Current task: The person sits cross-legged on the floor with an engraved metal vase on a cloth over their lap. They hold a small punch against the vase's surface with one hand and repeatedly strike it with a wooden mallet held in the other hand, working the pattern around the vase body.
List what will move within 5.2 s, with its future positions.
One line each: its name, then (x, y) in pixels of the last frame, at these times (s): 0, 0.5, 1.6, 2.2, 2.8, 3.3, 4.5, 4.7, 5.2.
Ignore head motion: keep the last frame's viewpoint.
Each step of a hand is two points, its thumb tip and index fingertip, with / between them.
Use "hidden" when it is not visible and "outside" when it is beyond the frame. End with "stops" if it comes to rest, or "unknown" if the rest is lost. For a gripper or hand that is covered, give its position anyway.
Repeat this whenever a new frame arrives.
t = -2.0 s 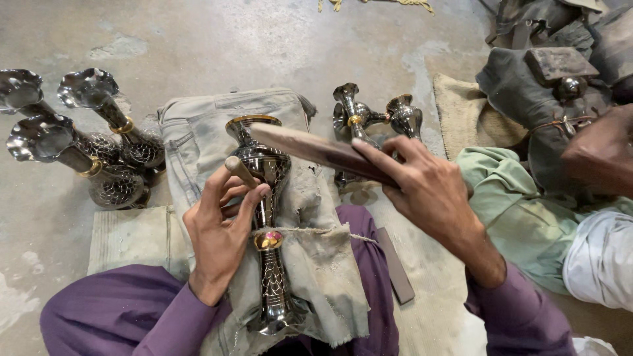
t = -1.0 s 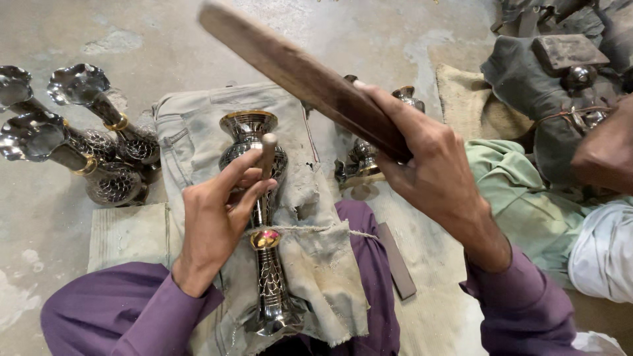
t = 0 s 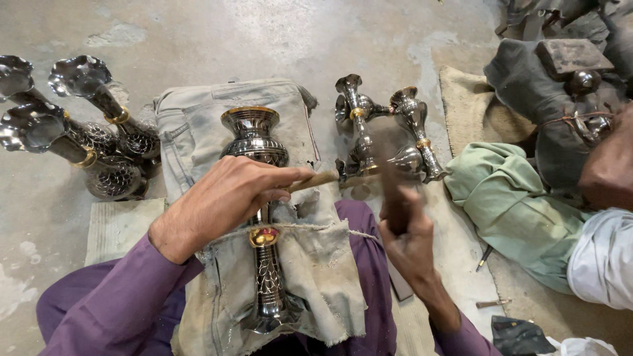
flat wooden mallet: (390, 178) (365, 194) (406, 165) (359, 84) (268, 97) (319, 119) (250, 95) (235, 89) (271, 94)
small engraving punch: (309, 182) (310, 191) (252, 167) (243, 163) (232, 169) (223, 174) (228, 176) (227, 176) (233, 166)
left hand: (287, 194)/(312, 169) (289, 201)/(316, 178) (260, 188)/(255, 149) (258, 187)/(241, 152) (253, 191)/(229, 160) (248, 188)/(216, 164) (251, 193)/(218, 166) (252, 193)/(220, 165) (250, 190)/(223, 158)
right hand: (383, 218)/(395, 187) (382, 220)/(389, 195) (387, 211)/(398, 192) (367, 171)/(373, 123) (332, 103)/(274, 64) (345, 120)/(312, 93) (338, 113)/(284, 60) (350, 123)/(293, 73) (352, 132)/(316, 79)

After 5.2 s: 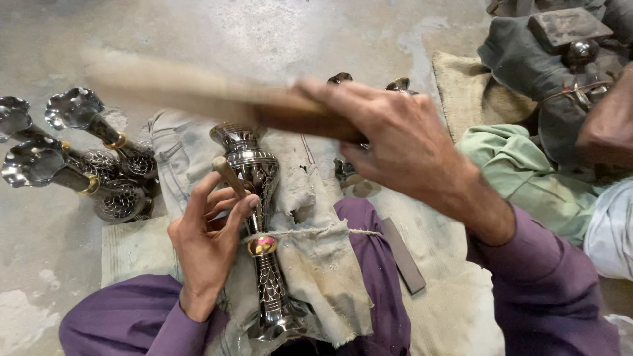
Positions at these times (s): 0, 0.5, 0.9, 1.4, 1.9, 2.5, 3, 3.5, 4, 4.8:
flat wooden mallet: (257, 105) (338, 86) (355, 170) (368, 183) (371, 206) (383, 193) (365, 189) (348, 200) (349, 189) (371, 170)
small engraving punch: (230, 178) (266, 171) (291, 181) (297, 186) (293, 179) (303, 185) (308, 192) (309, 194) (304, 184) (294, 176)
left hand: (250, 200)/(221, 171) (262, 196)/(258, 160) (275, 205)/(288, 168) (281, 208)/(298, 171) (273, 199)/(294, 170) (283, 204)/(307, 175) (282, 199)/(311, 180) (279, 197)/(309, 181) (279, 200)/(301, 172) (279, 197)/(291, 162)
right hand: (343, 132)/(298, 85) (381, 163)/(365, 109) (388, 205)/(387, 165) (383, 214)/(391, 179) (381, 238)/(384, 214) (367, 245)/(373, 237) (346, 233)/(355, 226) (346, 237)/(356, 226) (361, 231)/(364, 215) (357, 223)/(366, 206)

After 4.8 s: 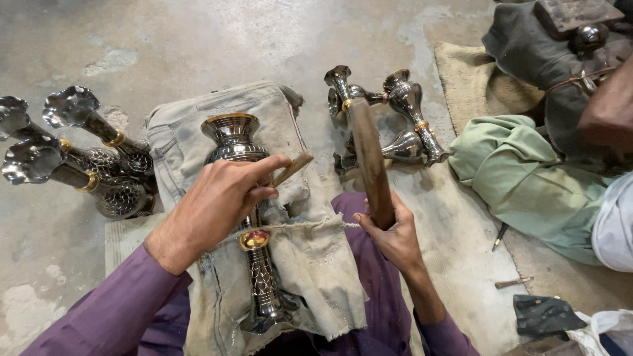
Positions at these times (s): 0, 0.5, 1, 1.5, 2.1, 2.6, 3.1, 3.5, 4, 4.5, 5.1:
flat wooden mallet: (371, 164) (374, 167) (374, 191) (352, 204) (346, 147) (351, 143) (333, 150) (310, 114) (309, 117) (351, 150) (355, 223)
small engraving punch: (291, 170) (295, 175) (300, 182) (303, 194) (255, 162) (259, 157) (233, 173) (231, 178) (251, 170) (280, 171) (300, 190)
left hand: (275, 191)/(287, 156) (276, 195)/(292, 160) (277, 200)/(300, 168) (280, 201)/(305, 179) (257, 186)/(249, 153) (254, 183)/(252, 150) (248, 195)/(228, 163) (246, 197)/(225, 167) (253, 193)/(244, 162) (269, 194)/(276, 160) (276, 204)/(299, 174)
right hand: (357, 217)/(367, 201) (364, 212)/(370, 194) (361, 229)/(370, 217) (363, 238)/(367, 220) (367, 190)/(375, 144) (389, 166)/(362, 120) (371, 180)/(349, 134) (366, 151)/(345, 97) (367, 154)/(344, 96) (378, 197)/(372, 147) (363, 263)/(372, 220)

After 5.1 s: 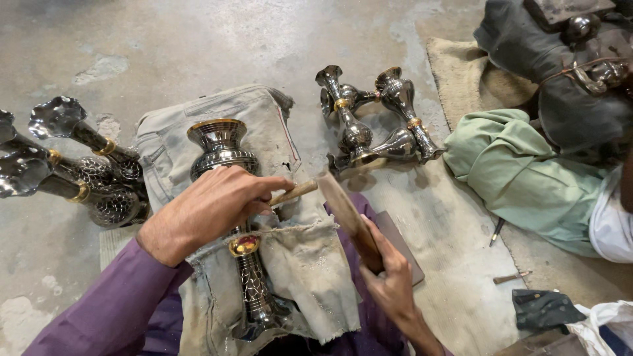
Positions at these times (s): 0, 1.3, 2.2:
flat wooden mallet: (351, 223) (428, 207) (282, 146)
small engraving punch: (294, 193) (213, 186) (220, 190)
left hand: (269, 208)/(292, 177) (236, 200)/(208, 176) (238, 200)/(212, 179)
right hand: (360, 263)/(369, 219) (338, 256)/(354, 200) (319, 133)/(275, 109)

